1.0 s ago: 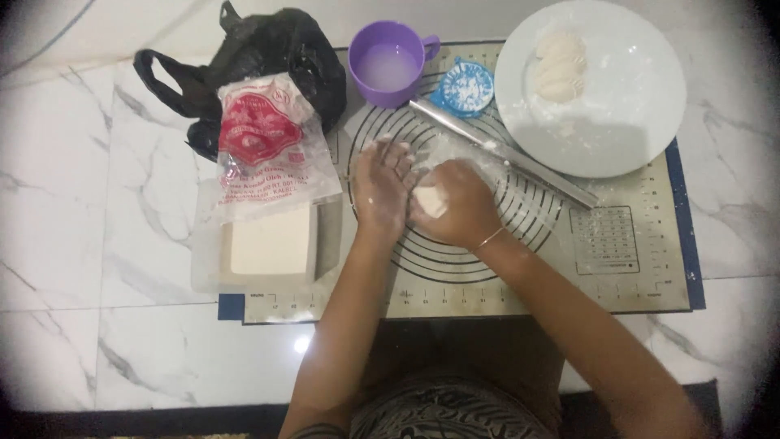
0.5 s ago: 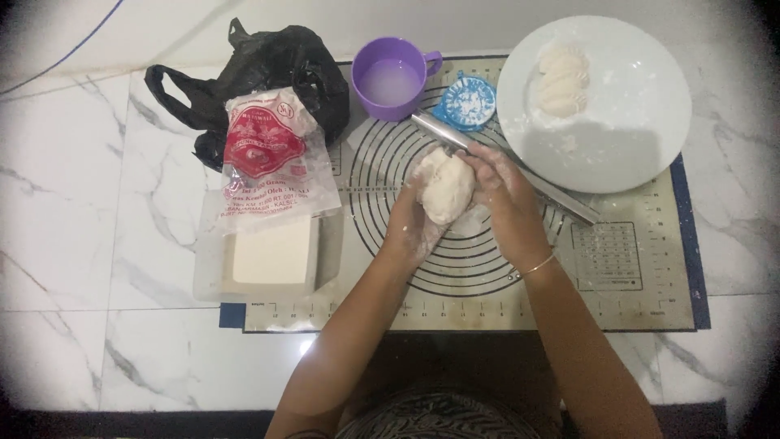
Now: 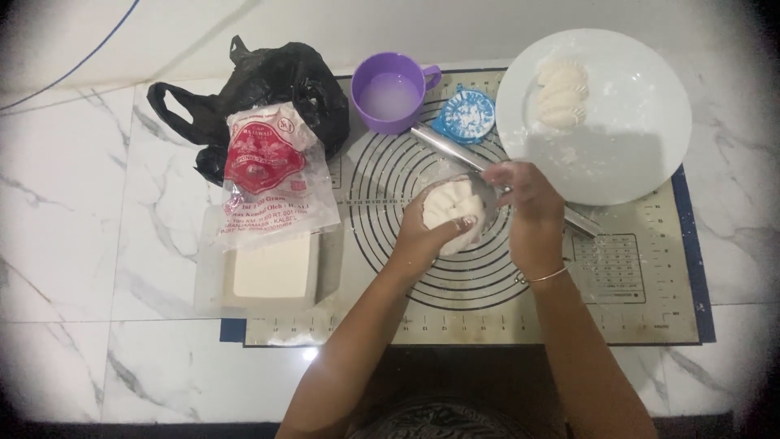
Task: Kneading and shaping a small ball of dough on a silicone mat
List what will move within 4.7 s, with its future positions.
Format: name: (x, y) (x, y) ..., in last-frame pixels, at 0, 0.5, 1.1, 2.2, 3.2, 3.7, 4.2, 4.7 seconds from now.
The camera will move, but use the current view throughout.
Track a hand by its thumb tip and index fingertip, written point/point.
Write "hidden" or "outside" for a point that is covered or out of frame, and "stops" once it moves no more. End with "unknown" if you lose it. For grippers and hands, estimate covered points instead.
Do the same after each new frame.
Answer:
white dough ball: (453, 215) (452, 215) (451, 216) (435, 229) (430, 221) (403, 196) (384, 212) (381, 175)
smaller white dough piece: hidden hidden hidden hidden (466, 209) (495, 203) (500, 201) (506, 199)
left hand: (477, 221)/(455, 181) (473, 214)/(458, 182) (426, 181)/(457, 188) (417, 190)/(430, 217) (423, 173)/(445, 178) (369, 168)/(390, 167) (352, 170)/(380, 185) (350, 138)/(390, 149)
right hand: (523, 177)/(489, 170) (469, 197)/(454, 179) (436, 210)/(447, 191) (428, 216)/(434, 225) (475, 182)/(460, 189) (504, 182)/(501, 178) (444, 206)/(456, 212) (512, 166)/(496, 176)

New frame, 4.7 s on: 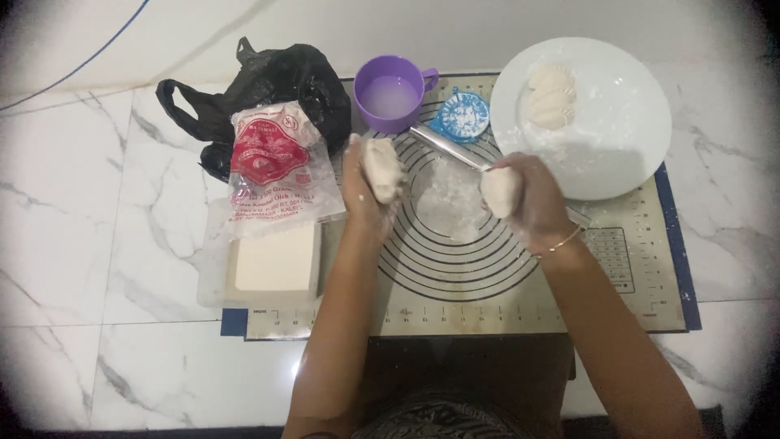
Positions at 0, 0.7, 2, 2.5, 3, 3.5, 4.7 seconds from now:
white dough ball: (383, 169) (382, 173) (395, 180) (396, 182) (407, 181) (398, 183) (379, 169)
smaller white dough piece: (501, 191) (424, 171) (440, 191) (442, 193) (453, 186) (455, 195) (467, 223)
left hand: (354, 133)/(391, 145) (358, 140)/(371, 147) (405, 156)/(408, 180) (419, 160)/(412, 180) (434, 159)/(423, 161) (394, 156)/(401, 164) (390, 152)/(383, 166)
right hand: (506, 160)/(491, 171) (414, 163)/(417, 160) (409, 176)/(440, 171) (425, 176)/(437, 177) (438, 167)/(453, 168) (455, 164)/(465, 160) (450, 232)/(460, 189)

